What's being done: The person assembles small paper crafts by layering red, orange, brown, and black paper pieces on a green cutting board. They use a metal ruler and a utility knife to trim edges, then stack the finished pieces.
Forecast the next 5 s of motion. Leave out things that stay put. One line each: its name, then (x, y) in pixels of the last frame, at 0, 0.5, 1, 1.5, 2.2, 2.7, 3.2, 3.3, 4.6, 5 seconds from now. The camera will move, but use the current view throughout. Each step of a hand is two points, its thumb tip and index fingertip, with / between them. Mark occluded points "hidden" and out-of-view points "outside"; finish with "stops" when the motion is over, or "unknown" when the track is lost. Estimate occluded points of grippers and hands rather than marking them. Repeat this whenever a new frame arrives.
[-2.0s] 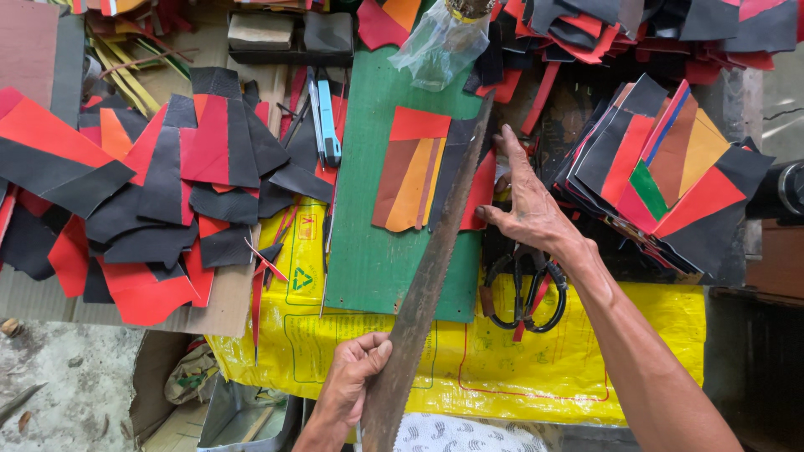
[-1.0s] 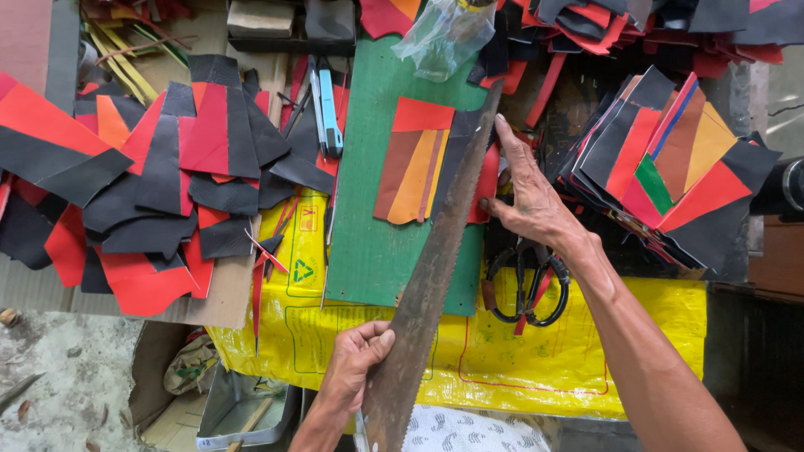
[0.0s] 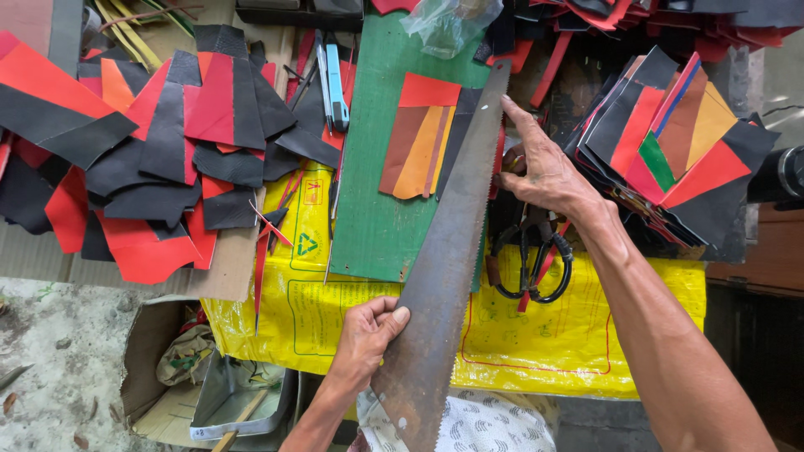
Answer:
rusty metal saw blade: (450, 261) (458, 258) (460, 255) (461, 246) (455, 243) (455, 246) (460, 233) stops
light blue utility knife: (335, 84) (335, 84) (335, 84) (335, 84) (335, 84) (335, 84) (304, 48) (320, 56) (319, 8) (327, 53)
left hand: (407, 312)/(415, 307) (413, 316)/(416, 302) (419, 312)/(417, 290) (417, 314)/(413, 292) (335, 58)/(315, 70) (317, 47)/(305, 53) (318, 54)/(298, 65) (321, 57)/(305, 48) (332, 18)/(322, 17) (323, 20)/(334, 42)
right hand: (503, 178)/(507, 97) (505, 179)/(508, 106) (508, 183)/(505, 114) (468, 187)/(503, 99) (461, 190)/(490, 93) (462, 189)/(492, 94) (468, 188)/(498, 91) stops

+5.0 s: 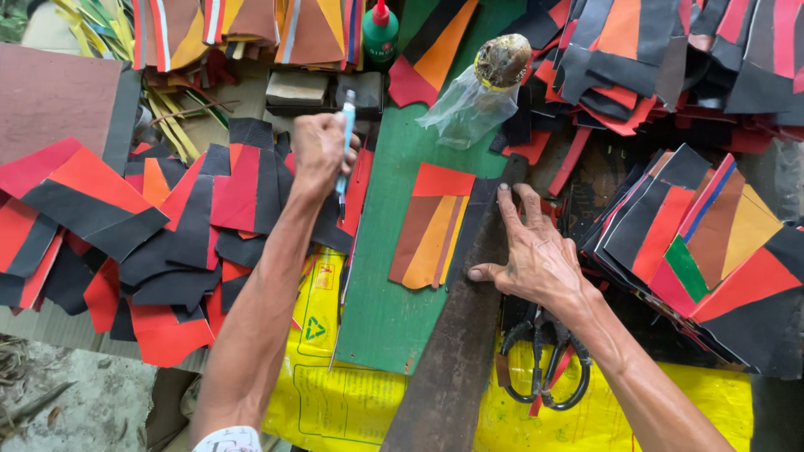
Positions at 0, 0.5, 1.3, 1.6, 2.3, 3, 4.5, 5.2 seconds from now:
light blue utility knife: (345, 144) (333, 119) (491, 199) (492, 198) (475, 245) (442, 323) (475, 250) (476, 238)
left hand: (343, 115)/(353, 133) (345, 114)/(349, 136) (497, 192)/(496, 217) (497, 194)/(491, 216) (476, 246)/(469, 260) (441, 326)/(444, 314) (472, 259)/(470, 265) (473, 244)/(475, 236)

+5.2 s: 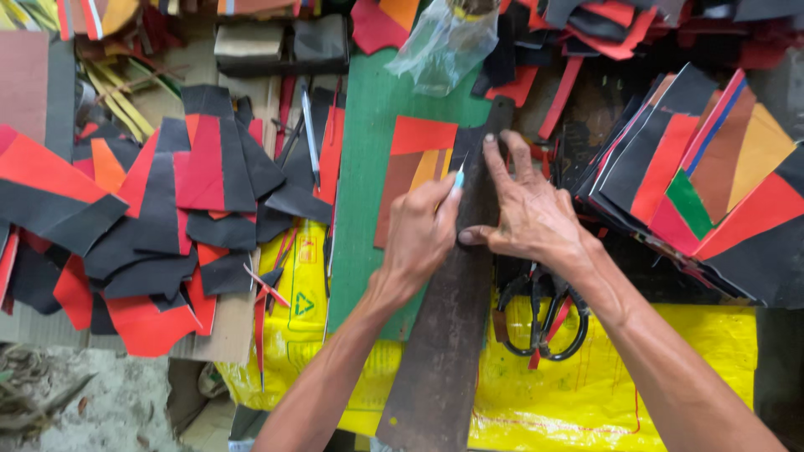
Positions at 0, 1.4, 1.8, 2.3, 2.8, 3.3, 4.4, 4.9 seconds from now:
light blue utility knife: (457, 183) (475, 158) (465, 180) (441, 258) (427, 283) (473, 148) (472, 162) (462, 193)
left hand: (452, 191)/(455, 182) (472, 161)/(469, 170) (463, 188)/(463, 191) (436, 269)/(442, 255) (424, 300)/(430, 283) (471, 153)/(472, 149) (468, 174)/(466, 180) (461, 204)/(459, 206)

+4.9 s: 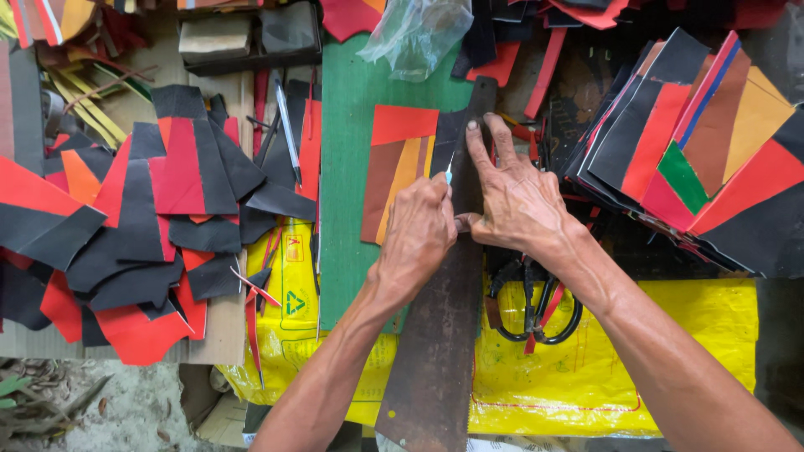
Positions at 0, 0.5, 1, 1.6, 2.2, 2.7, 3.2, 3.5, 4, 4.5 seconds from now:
light blue utility knife: (447, 180) (431, 235) (420, 270) (363, 170) (455, 109) (443, 85) (450, 150) stops
red, brown and orange striped piece: (397, 168) (397, 168) (397, 168) (398, 172) (341, 134) stops
left hand: (447, 190)/(445, 193) (430, 244)/(435, 229) (413, 290)/(419, 273) (387, 189)/(356, 176) (450, 121)/(458, 86) (444, 101)/(445, 74) (453, 154)/(455, 143) (453, 151)/(456, 145) (454, 147)/(453, 171) (455, 154)/(451, 168)

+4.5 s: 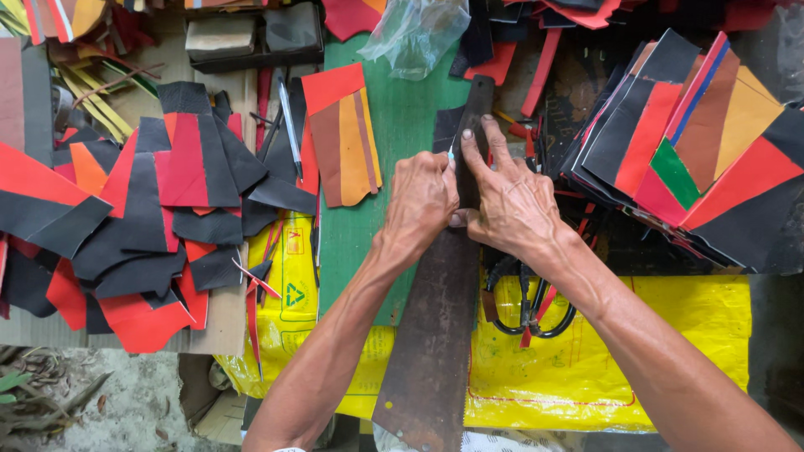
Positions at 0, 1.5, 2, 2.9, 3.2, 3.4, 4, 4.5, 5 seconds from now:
rusty metal saw blade: (446, 264) (454, 273) (449, 274) (456, 279) (453, 278) (449, 279) (448, 281) (447, 280) (437, 275)
light blue utility knife: (451, 157) (431, 230) (451, 166) (436, 224) (423, 276) (406, 250) (344, 214) (300, 307) (351, 362)
narrow black offcut strip: hidden hidden hidden hidden hidden (444, 167) (363, 159) (156, 106) (156, 106)
left hand: (451, 162)/(448, 176) (429, 236)/(433, 227) (453, 170)/(450, 181) (436, 238)/(435, 237) (421, 285)/(423, 285) (423, 249)/(419, 242) (366, 206)/(356, 224) (329, 302)/(317, 316) (380, 374)/(374, 353)

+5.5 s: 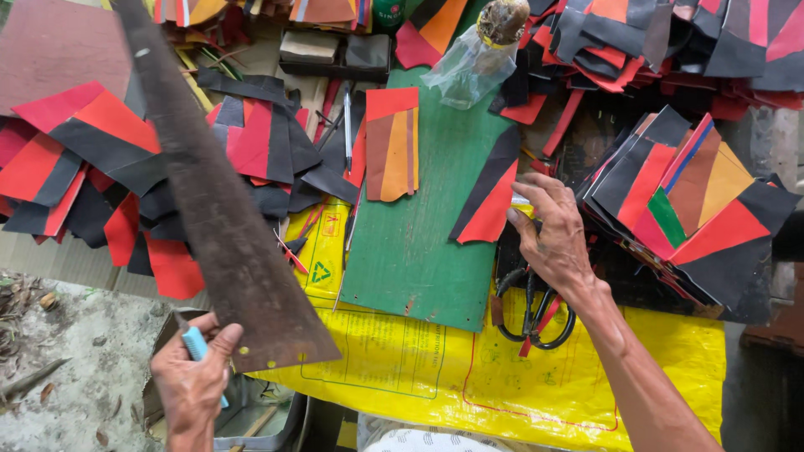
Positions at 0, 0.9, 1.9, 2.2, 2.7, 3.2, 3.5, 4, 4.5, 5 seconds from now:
light blue utility knife: (199, 352) (273, 251) (309, 261) stops
red, brown and orange striped piece: (392, 144) (392, 144) (392, 144) (392, 144) (392, 144) (392, 144) (400, 147) (417, 169) (427, 172) (439, 183)
black and red piece: (490, 191) (490, 191) (504, 172) (502, 172) (500, 173) (497, 170) (491, 177) (487, 173) stops
left hand: (238, 328)/(228, 317) (286, 256)/(271, 236) (470, 204)/(459, 201) (465, 207)/(457, 201) (466, 210)/(457, 204) (463, 202)/(449, 196) (400, 173)/(370, 144) (400, 192)/(388, 157) (403, 197)/(404, 170) (406, 194)/(405, 173)
right hand: (512, 214)/(515, 184) (501, 239)/(506, 180) (492, 239)/(506, 185) (492, 241)/(503, 181) (497, 238)/(502, 180) (474, 239)/(501, 182) (470, 238)/(490, 173) stops

